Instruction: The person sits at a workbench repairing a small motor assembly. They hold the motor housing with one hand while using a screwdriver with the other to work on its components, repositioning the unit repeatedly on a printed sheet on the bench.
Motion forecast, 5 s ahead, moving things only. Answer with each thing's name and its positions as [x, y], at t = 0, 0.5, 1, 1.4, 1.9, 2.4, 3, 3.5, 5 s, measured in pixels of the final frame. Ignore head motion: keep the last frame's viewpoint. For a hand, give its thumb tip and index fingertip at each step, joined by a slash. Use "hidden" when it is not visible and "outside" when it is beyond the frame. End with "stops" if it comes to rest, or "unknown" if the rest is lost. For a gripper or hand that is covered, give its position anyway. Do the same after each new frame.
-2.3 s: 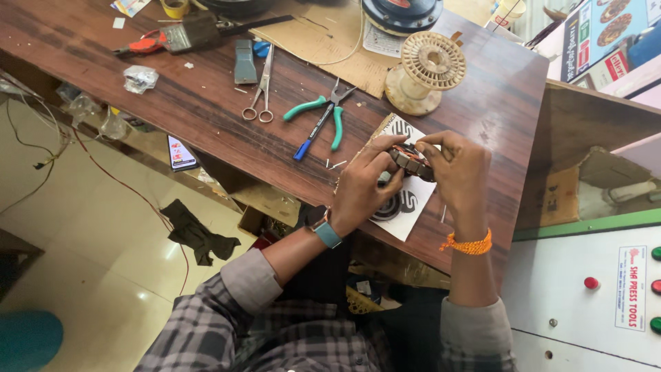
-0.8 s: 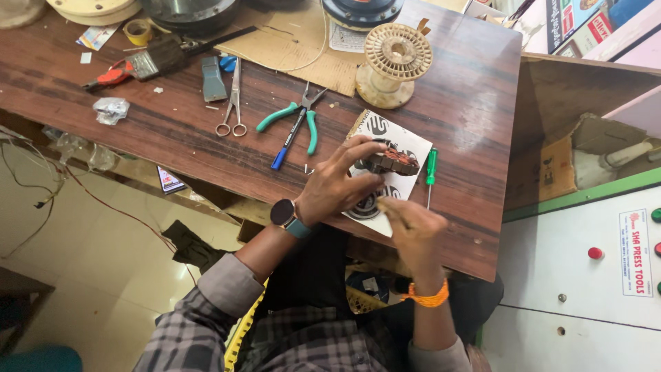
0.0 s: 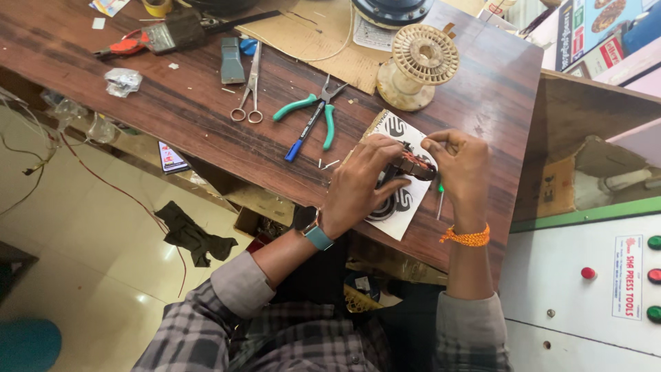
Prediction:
small motor stator with copper windings: [412, 165] [414, 168] [410, 165] [400, 158] [414, 167] [414, 169] [412, 166] [408, 162] [411, 168]
left hand: [408, 180]/[399, 148] [414, 181]/[413, 154] [391, 192]/[405, 184] [391, 175]/[376, 172] [411, 184]/[403, 153] [412, 182]/[415, 156] [396, 190]/[401, 184] [397, 175]/[386, 169] [396, 193]/[414, 182]
right hand: [426, 142]/[429, 140] [439, 200]/[438, 190] [388, 206]/[388, 201] [413, 174]/[418, 168] [428, 144]/[430, 141] [441, 205]/[439, 193] [396, 211]/[397, 205] [412, 144]/[415, 141] [392, 207]/[394, 201]

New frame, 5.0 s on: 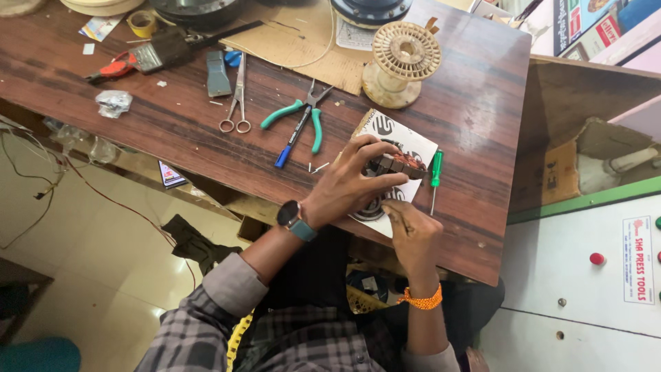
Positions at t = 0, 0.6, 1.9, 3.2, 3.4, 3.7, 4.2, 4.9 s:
left hand: [388, 191]/[404, 179] [393, 187]/[383, 180] [399, 180]/[402, 152] [398, 176]/[391, 154] [407, 181]/[405, 153] [405, 178]/[399, 152] [386, 188]/[393, 180] [389, 172]/[377, 169]
right hand: [386, 206]/[388, 200] [394, 201]/[395, 197] [417, 193]/[416, 185] [408, 130]/[417, 128] [431, 143]/[440, 144] [421, 183]/[428, 179] [381, 203]/[384, 197] [404, 143]/[408, 137]

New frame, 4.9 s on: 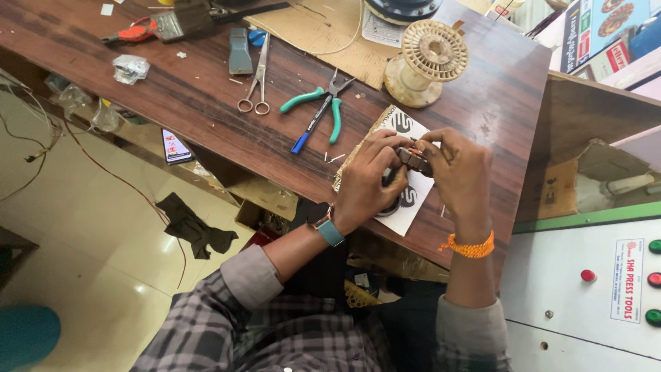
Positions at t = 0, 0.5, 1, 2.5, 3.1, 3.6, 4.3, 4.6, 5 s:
left hand: [405, 169]/[395, 165] [424, 183]/[424, 149] [417, 179]/[419, 150] [404, 170]/[394, 165] [421, 180]/[419, 150] [416, 180]/[417, 150] [398, 178]/[386, 170] [396, 172]/[388, 165] [414, 189]/[412, 155]
right hand: [423, 142]/[427, 136] [439, 139]/[443, 135] [423, 184]/[428, 178] [422, 138]/[427, 135] [452, 186]/[454, 178] [419, 199]/[422, 189] [416, 192]/[421, 188] [419, 149]/[424, 145] [425, 135]/[428, 131]

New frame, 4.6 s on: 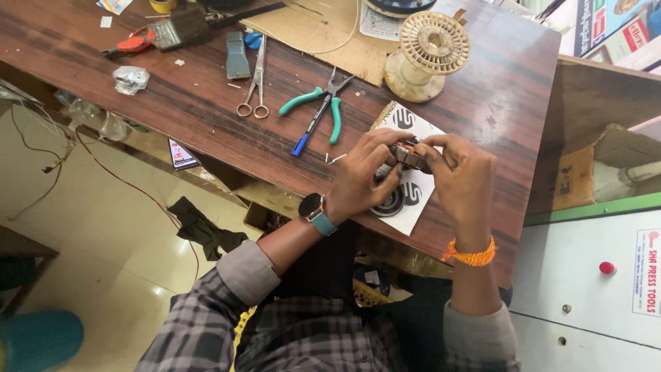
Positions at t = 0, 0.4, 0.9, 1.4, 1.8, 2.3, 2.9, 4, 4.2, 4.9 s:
small motor stator with copper windings: [411, 156] [421, 161] [424, 162] [421, 161] [423, 162] [413, 156] [422, 163] [419, 158] [417, 159] [422, 163]
left hand: [399, 170]/[390, 163] [418, 187]/[415, 153] [423, 176]/[423, 150] [406, 185]/[409, 177] [409, 183]/[402, 175] [399, 166]/[396, 154] [420, 177]/[423, 148] [405, 169]/[390, 164] [407, 167]/[397, 160] [417, 175]/[420, 148]
right hand: [422, 145]/[427, 141] [428, 130]/[432, 126] [449, 186]/[448, 174] [400, 206]/[403, 198] [420, 195]/[422, 189] [417, 134]/[423, 130] [458, 158]/[468, 155] [426, 178]/[431, 172] [429, 148]/[437, 144] [464, 167]/[463, 158]

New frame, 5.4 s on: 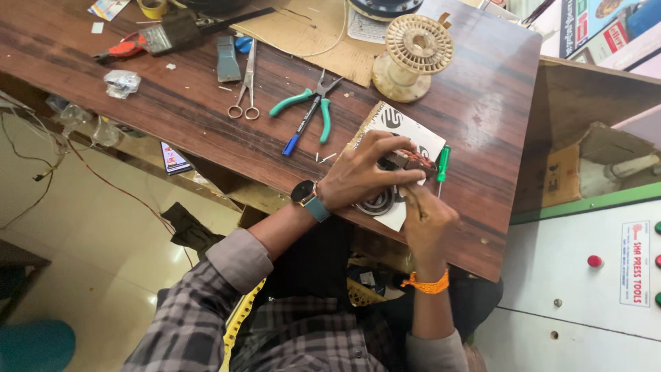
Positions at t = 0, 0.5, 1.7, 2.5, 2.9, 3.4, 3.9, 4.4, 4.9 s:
left hand: [400, 180]/[422, 177] [401, 173]/[386, 164] [400, 173]/[389, 162] [407, 175]/[406, 144] [402, 172]/[403, 148] [382, 177]/[411, 180] [393, 174]/[383, 162] [405, 183]/[389, 159] [415, 178]/[417, 152]
right hand: [403, 186]/[406, 180] [412, 183]/[420, 181] [408, 139]/[409, 141] [438, 129]/[447, 133] [401, 195]/[408, 196] [383, 213]/[386, 212] [416, 162]/[423, 165] [412, 131]/[423, 132] [440, 181]/[440, 175]

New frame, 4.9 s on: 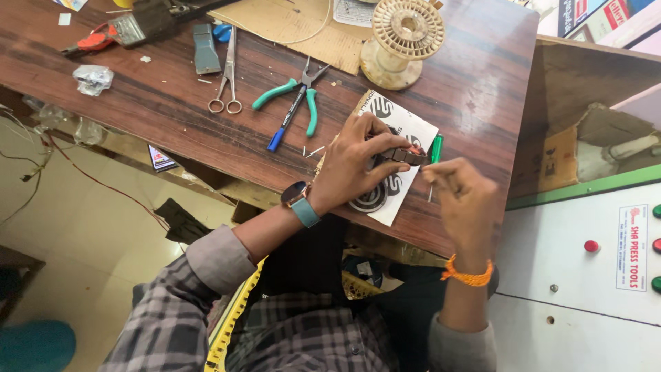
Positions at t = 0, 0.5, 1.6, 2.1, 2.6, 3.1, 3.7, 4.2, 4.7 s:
left hand: [406, 170]/[408, 143] [400, 168]/[401, 139] [383, 160]/[375, 149] [398, 177]/[390, 142] [392, 167]/[398, 140] [382, 180]/[394, 174] [386, 161]/[374, 150] [399, 168]/[406, 139] [393, 166]/[399, 139]
right hand: [432, 172]/[432, 166] [411, 178]/[412, 176] [407, 149]/[415, 150] [409, 118]/[413, 118] [416, 162]/[419, 163] [376, 199]/[378, 193] [402, 133]/[409, 135] [428, 139]/[430, 137] [387, 179]/[391, 177]

